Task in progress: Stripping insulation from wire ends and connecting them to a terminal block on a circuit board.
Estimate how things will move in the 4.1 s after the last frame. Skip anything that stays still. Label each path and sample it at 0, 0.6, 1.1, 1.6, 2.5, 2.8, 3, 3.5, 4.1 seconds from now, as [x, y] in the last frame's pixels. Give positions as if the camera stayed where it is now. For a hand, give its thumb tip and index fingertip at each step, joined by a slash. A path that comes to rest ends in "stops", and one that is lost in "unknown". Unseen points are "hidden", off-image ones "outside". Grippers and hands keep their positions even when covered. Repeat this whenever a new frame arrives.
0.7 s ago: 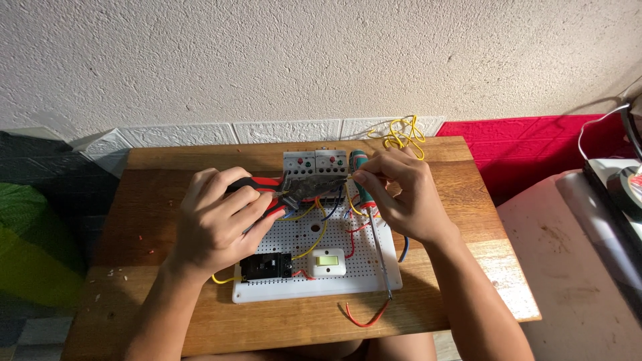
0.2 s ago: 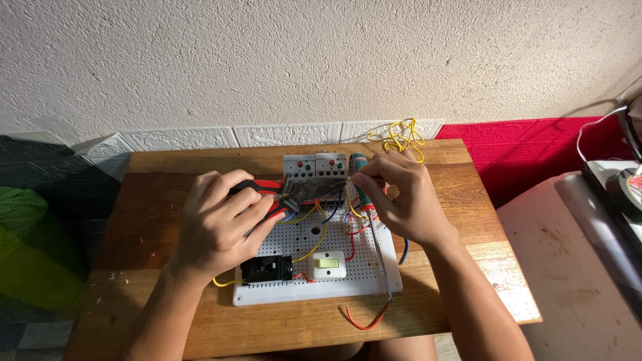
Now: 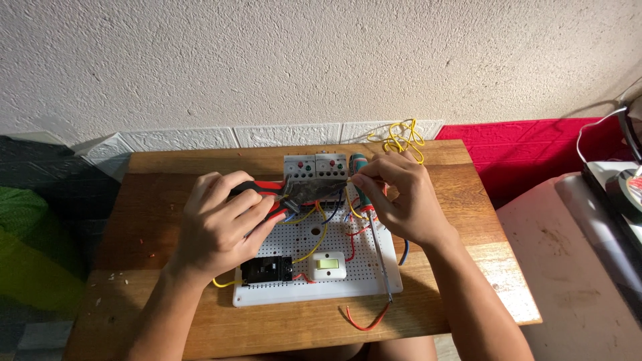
red and black pliers: [285, 197] [286, 201] [283, 214] [276, 209] [282, 194] [283, 196] [283, 196] [282, 199] [277, 211]
left hand: [278, 207]/[274, 203] [279, 216]/[274, 211] [273, 235]/[269, 237] [269, 229]/[259, 229] [277, 206]/[273, 199] [277, 207]/[273, 199] [278, 208]/[273, 200] [275, 216]/[270, 208] [274, 233]/[256, 236]
right hand: [356, 176]/[356, 184] [356, 178]/[353, 183] [352, 195]/[350, 192] [347, 189]/[346, 191] [356, 179]/[355, 194] [353, 182]/[354, 195] [354, 182]/[354, 194] [353, 180]/[349, 182] [343, 197]/[345, 196]

